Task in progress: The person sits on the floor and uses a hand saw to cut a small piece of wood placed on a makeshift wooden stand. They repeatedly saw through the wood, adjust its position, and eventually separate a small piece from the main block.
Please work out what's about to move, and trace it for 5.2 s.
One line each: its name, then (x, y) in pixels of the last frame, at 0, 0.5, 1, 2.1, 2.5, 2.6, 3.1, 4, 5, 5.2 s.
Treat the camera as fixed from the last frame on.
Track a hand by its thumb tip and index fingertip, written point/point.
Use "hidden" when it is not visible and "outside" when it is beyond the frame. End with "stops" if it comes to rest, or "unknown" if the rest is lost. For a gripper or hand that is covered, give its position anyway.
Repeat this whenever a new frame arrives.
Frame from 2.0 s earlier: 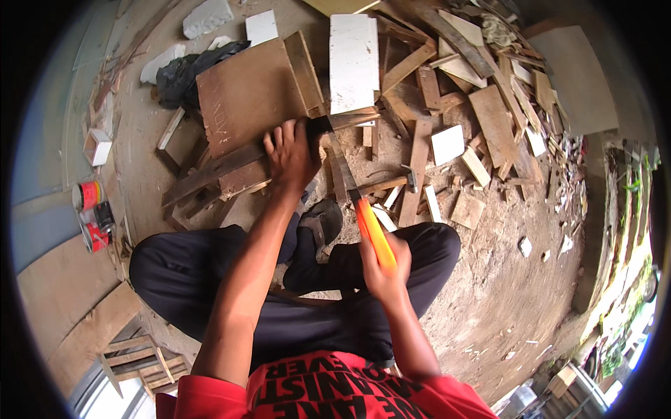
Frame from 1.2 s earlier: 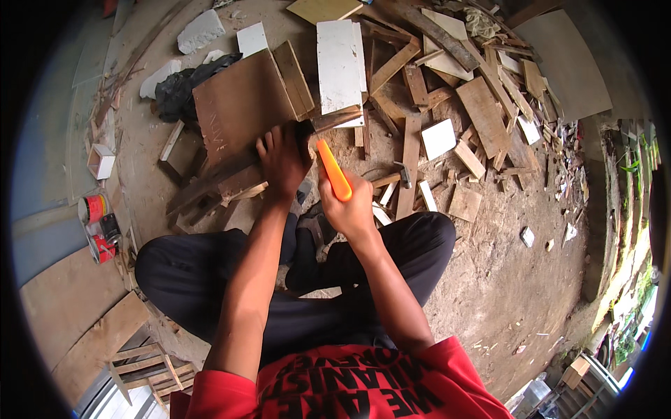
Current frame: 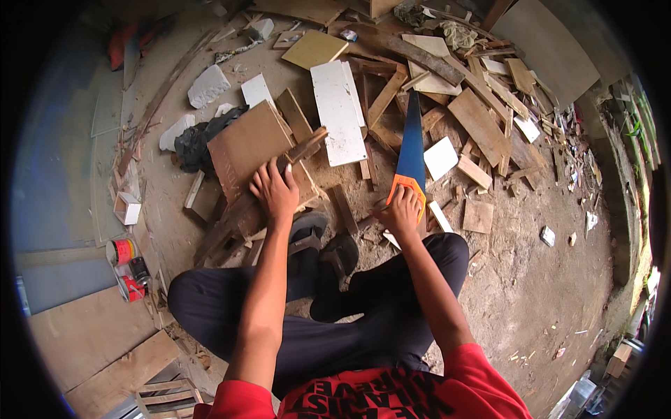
hand saw with orange handle: (410, 157) (403, 162) (403, 162) (403, 162) (403, 162) (403, 162) (403, 162) (403, 162) (390, 171) (414, 187)
long dark wooden plank: (262, 191) (262, 192) (264, 190) (263, 192) (262, 193) (261, 193) (262, 194) (265, 191) (251, 205) (264, 198)
long white board: (338, 113) (333, 105) (371, 47) stops
white panel: (354, 94) (354, 94) (342, 110) (413, 76) stops
short dark wood strip: hidden hidden hidden (337, 106) (350, 178) (345, 187) (352, 180) (360, 170) stops
short brown wood block: (344, 209) (344, 209) (344, 209) (344, 209) (344, 209) (344, 209) (349, 190) (333, 167) stops
left hand: (289, 168)/(275, 158) (291, 173)/(276, 162) (291, 175)/(276, 162) (290, 175)/(275, 163) (290, 170)/(276, 161) (290, 169)/(276, 160) (291, 170)/(277, 160) (291, 168)/(276, 158) (304, 167)/(281, 161) (312, 167)/(292, 158)
right hand: (375, 205)/(399, 186) (356, 131)/(374, 131) (345, 135)/(336, 118) (348, 118)/(357, 129) (346, 199)/(361, 195) (343, 210)/(361, 202) (361, 194)/(354, 198) (366, 187)/(372, 183) (380, 213)/(390, 195) (412, 206)/(412, 207)

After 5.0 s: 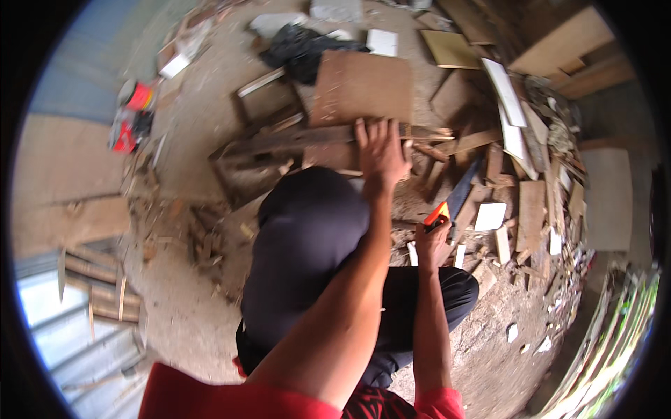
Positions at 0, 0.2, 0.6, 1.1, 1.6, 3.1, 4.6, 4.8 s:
hand saw with orange handle: (453, 199) (466, 227) (453, 264) (439, 264) (421, 267) (424, 258) (443, 160) (453, 166)
long dark wooden plank: (335, 136) (353, 140) (359, 139) (368, 143) (359, 146) (365, 151) (364, 157) (370, 156)
wooden stand with brown board top: (363, 100) (363, 100) (363, 100) (363, 100) (363, 100) (363, 100) (386, 105) (396, 110)
left hand: (412, 143)/(396, 122) (419, 149)/(407, 127) (421, 157)/(415, 134) (429, 154)/(413, 136) (421, 160)/(415, 141) (414, 136)/(405, 140) (416, 151)/(408, 154) (424, 156)/(418, 159)
right hand: (426, 226)/(445, 218) (461, 241)/(459, 242) (425, 301)/(423, 300) (414, 319)/(414, 324) (402, 320)/(402, 323) (411, 312)/(409, 319) (430, 180)/(422, 194) (438, 183)/(430, 200)

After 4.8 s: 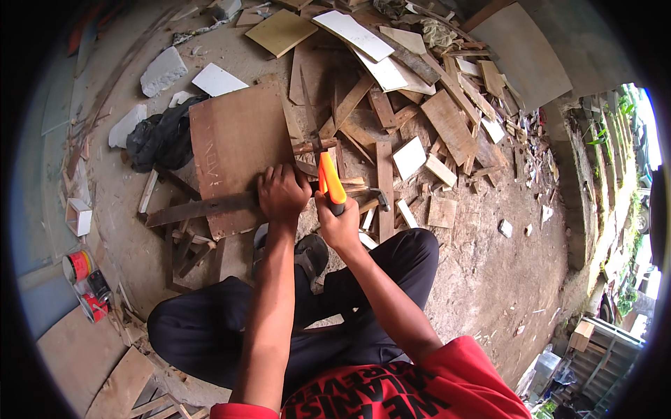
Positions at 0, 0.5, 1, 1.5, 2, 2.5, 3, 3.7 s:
hand saw with orange handle: (324, 157) (283, 152) (268, 157) (280, 153) (317, 204) (348, 249) (337, 249) (338, 242)
long dark wooden plank: (255, 200) (249, 208) (249, 208) (240, 199) (243, 190) stops
wooden stand with brown board top: (241, 152) (230, 146) (220, 159) (225, 169) stops
left hand: (293, 170)/(290, 176) (236, 156)/(206, 153) (209, 172)/(181, 186) (278, 186)/(269, 178) (278, 178)/(268, 159) (282, 180)/(266, 162) (287, 179)/(272, 164) (287, 174)/(273, 161)
right hand: (316, 192)/(320, 209) (289, 199)/(294, 201) (287, 207)/(292, 201) (283, 190)/(287, 184) (310, 252)/(317, 239) (347, 283)/(350, 285) (342, 286)/(346, 293) (347, 286)/(353, 270)

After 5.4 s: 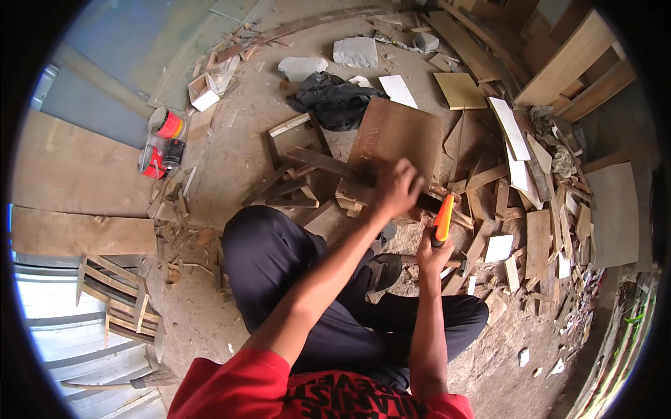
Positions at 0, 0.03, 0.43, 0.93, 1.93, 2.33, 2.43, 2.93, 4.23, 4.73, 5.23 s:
hand saw with orange handle: (449, 197) (448, 197) (445, 188) (431, 181) (453, 181) (454, 175) (453, 177) (454, 187) (438, 297) (447, 233) (451, 181)
long dark wooden plank: (375, 181) (374, 183) (374, 183) (357, 197) (381, 176) (374, 174) (375, 177) (386, 183) stops
wooden stand with brown board top: (395, 150) (395, 150) (388, 150) (361, 148) (385, 149) stops
left hand: (417, 184)/(410, 174) (410, 169)/(400, 159) (357, 149)/(345, 161) (398, 184)/(384, 168) (367, 126)/(343, 127) (432, 190)/(426, 174) (430, 199)/(428, 182) stops
right hand: (427, 221)/(427, 234) (429, 221)/(428, 235) (430, 215)/(430, 228) (425, 217)/(428, 222) (435, 209)/(434, 220) (440, 204)/(438, 212) (437, 206)/(435, 212) (437, 212)/(438, 223) (425, 354)/(426, 361) (433, 283)/(433, 290) (442, 223)/(441, 234)

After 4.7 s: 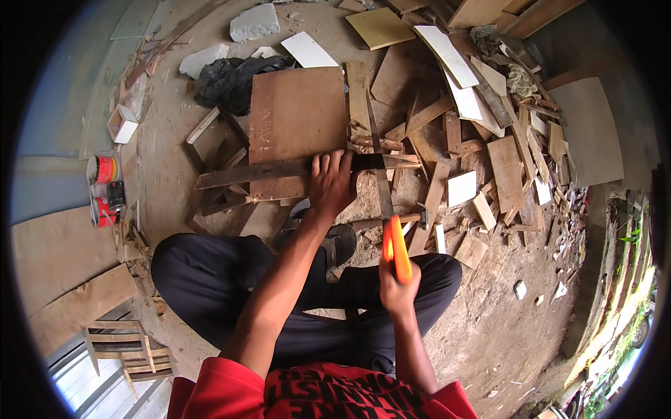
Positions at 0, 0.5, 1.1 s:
hand saw with orange handle: (387, 204) (379, 142) (385, 193)
left hand: (357, 174)/(351, 151) (360, 170)/(351, 150) (365, 182)/(360, 162)
right hand: (383, 264)/(385, 272) (379, 194)/(381, 206) (359, 222)/(365, 233)

